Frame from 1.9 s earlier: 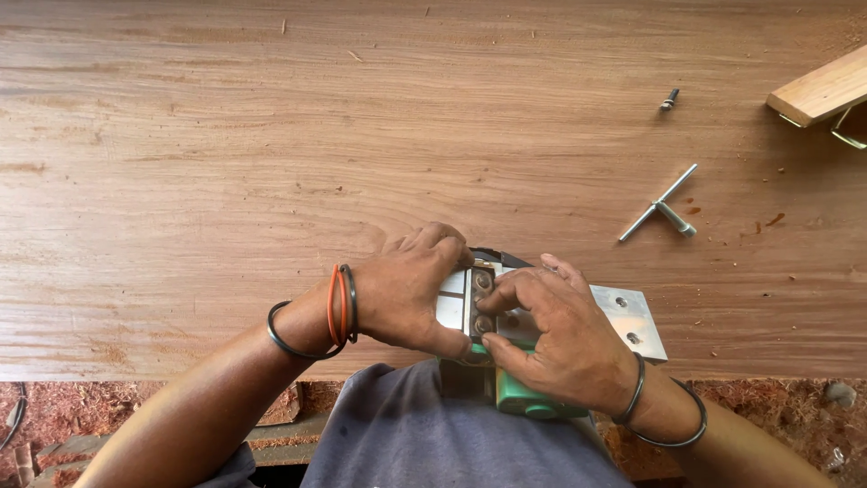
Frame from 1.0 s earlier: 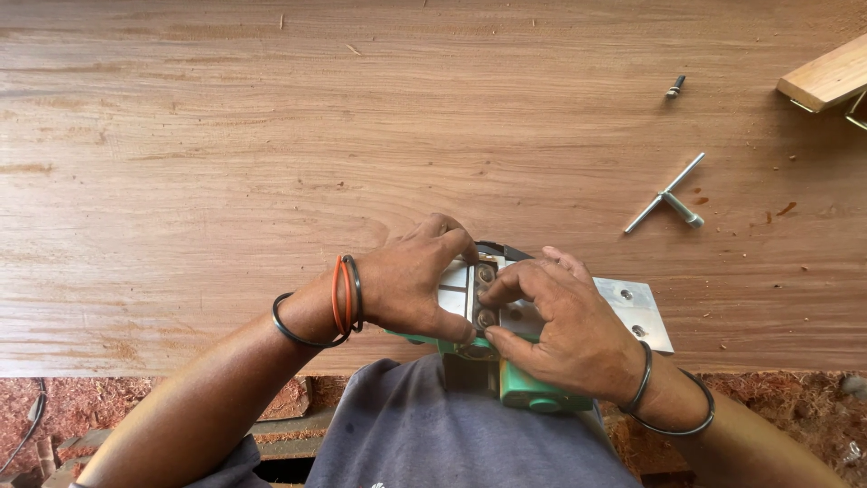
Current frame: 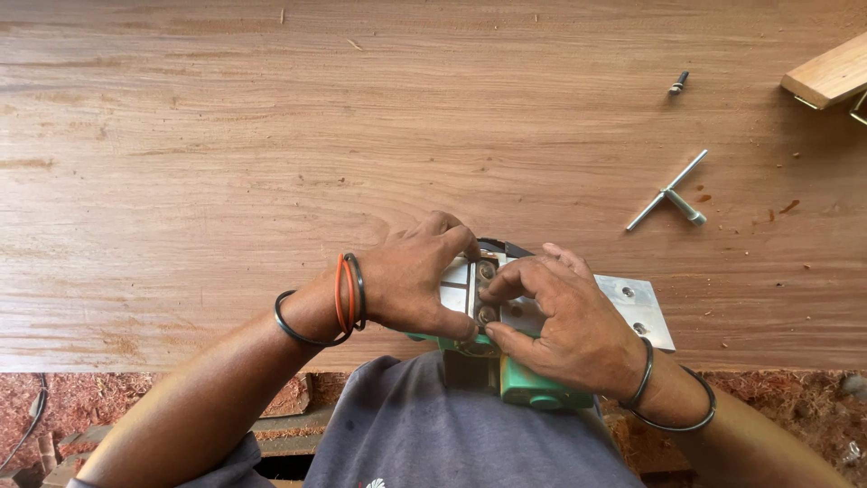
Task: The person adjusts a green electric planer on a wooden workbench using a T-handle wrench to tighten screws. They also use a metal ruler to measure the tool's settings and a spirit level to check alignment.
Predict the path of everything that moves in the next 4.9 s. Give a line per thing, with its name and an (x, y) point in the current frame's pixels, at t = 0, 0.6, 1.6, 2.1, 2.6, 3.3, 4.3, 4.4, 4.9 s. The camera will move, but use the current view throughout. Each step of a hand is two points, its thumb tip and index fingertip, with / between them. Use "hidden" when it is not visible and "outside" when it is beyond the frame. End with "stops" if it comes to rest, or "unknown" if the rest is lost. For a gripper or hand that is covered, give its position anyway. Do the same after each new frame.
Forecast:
left hand: (469, 337)/(468, 253) (470, 337)/(472, 254) (451, 363)/(476, 318) (450, 358)/(485, 320) (450, 359)/(475, 320) (452, 360)/(478, 319) (451, 360)/(479, 320) stops
right hand: (492, 336)/(493, 297) (494, 334)/(496, 295) (494, 333)/(500, 283) (509, 334)/(499, 273) (493, 268)/(494, 254) (494, 276)/(494, 262) stops

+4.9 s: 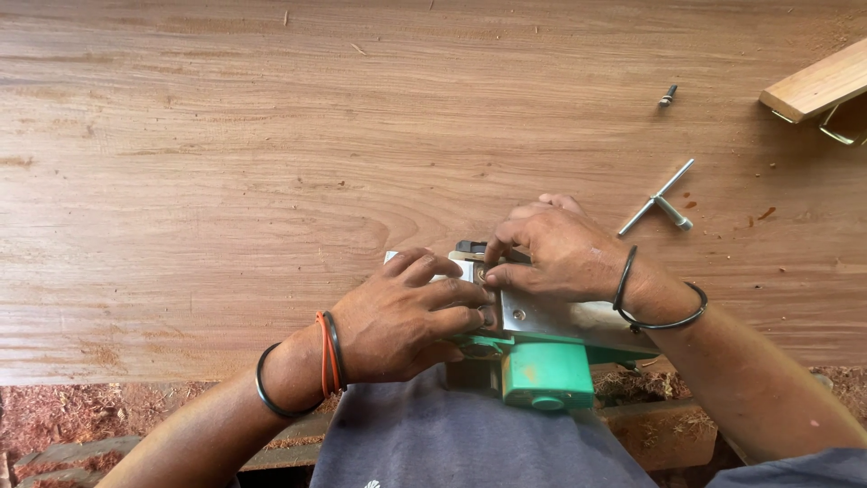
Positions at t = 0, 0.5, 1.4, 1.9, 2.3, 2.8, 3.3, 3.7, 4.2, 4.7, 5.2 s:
left hand: (453, 365)/(488, 325) (452, 364)/(483, 325) (454, 374)/(477, 324) (478, 345)/(476, 252) (473, 347)/(475, 255) (465, 340)/(483, 256) (468, 341)/(476, 263) (470, 338)/(480, 261) (467, 338)/(483, 258) (465, 339)/(483, 256) (456, 358)/(479, 294)
right hand: (491, 283)/(490, 263) (490, 280)/(492, 274) (494, 331)/(496, 314) (491, 349)/(498, 319) (479, 373)/(500, 323) (483, 377)/(499, 322) (488, 372)/(498, 321) (489, 370)/(500, 321) (491, 370)/(502, 320) (492, 371)/(503, 320) (495, 374)/(496, 314)

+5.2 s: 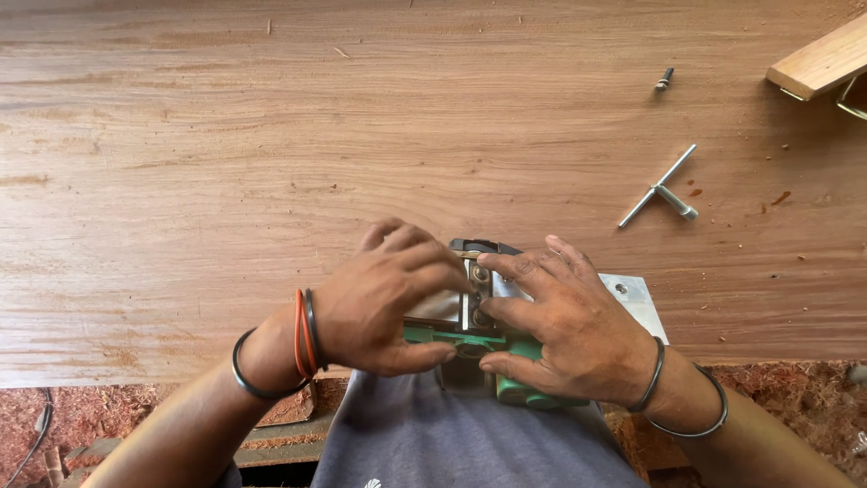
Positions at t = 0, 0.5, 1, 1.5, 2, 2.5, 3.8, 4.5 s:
left hand: (446, 356)/(468, 290) (443, 357)/(471, 326) (443, 359)/(468, 328) (441, 359)/(466, 329) (442, 360)/(467, 328) (441, 358)/(469, 327) (441, 358)/(459, 326) (445, 357)/(460, 327)
right hand: (486, 371)/(487, 309) (491, 362)/(480, 308) (481, 268)/(482, 248) (472, 274)/(488, 263) (481, 279)/(485, 267) (474, 274)/(482, 258) (484, 324)/(489, 300) (484, 324)/(490, 303)

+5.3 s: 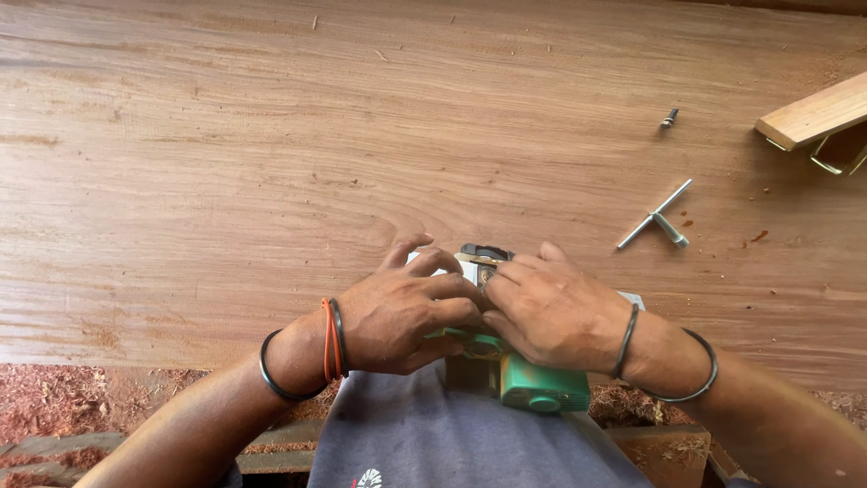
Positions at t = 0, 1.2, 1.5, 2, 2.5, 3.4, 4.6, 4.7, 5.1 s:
right hand: (489, 324)/(501, 307) (489, 326)/(500, 310) (483, 313)/(496, 302) (491, 329)/(493, 312) (490, 320)/(504, 307) (491, 278)/(501, 273) (490, 278)/(498, 271) (490, 278)/(501, 269) (496, 266)/(505, 267)

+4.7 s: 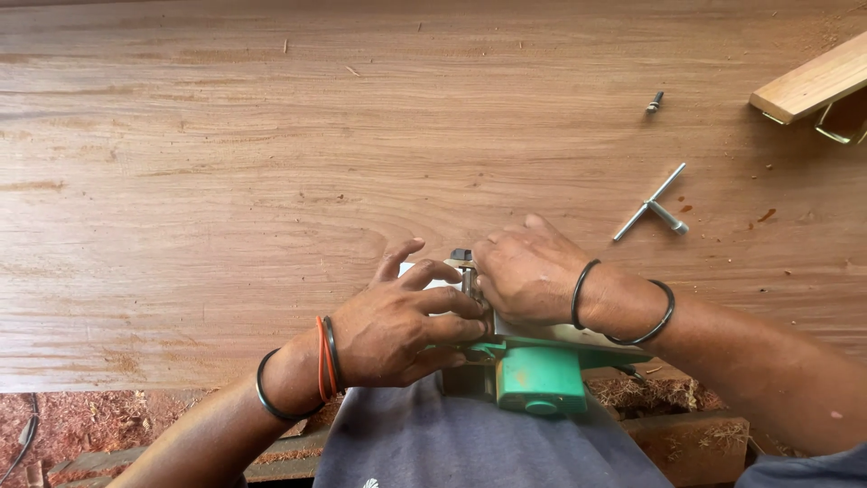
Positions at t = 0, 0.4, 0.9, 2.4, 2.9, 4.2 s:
dark bolt with washer: (654, 102) (654, 102) (647, 102) (479, 292) stops
right hand: (482, 282)/(493, 271) (486, 269)/(497, 269) (636, 102)/(656, 102) (489, 305)/(488, 291) (484, 295)/(497, 285) (488, 300)/(485, 280)

